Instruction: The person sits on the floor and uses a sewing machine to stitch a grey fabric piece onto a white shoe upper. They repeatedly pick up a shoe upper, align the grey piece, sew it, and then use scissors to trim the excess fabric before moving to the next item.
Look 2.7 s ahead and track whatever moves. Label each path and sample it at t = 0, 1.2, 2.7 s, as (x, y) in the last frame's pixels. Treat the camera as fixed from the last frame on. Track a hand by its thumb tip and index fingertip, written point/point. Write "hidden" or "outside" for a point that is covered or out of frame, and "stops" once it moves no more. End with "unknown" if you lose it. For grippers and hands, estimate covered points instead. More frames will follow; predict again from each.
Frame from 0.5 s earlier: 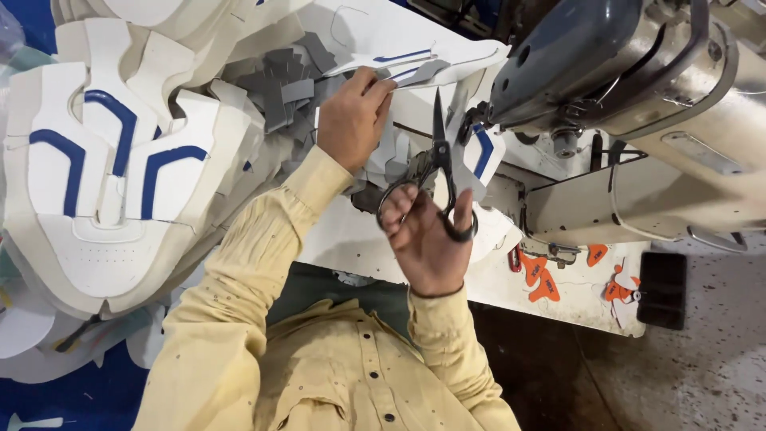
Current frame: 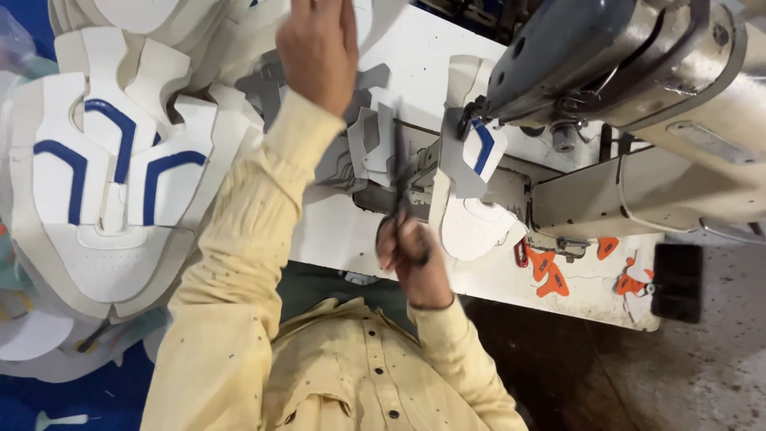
black scissors: (401, 192) (443, 166) (443, 166)
white shoe upper with blue stripe and grey piece: (472, 175) (476, 175) (449, 156)
left hand: (358, 15)/(353, 12) (462, 157)/(446, 132) (448, 147)/(442, 115)
right hand: (417, 218)/(399, 233) (472, 188)/(478, 180) (455, 165)/(450, 176)

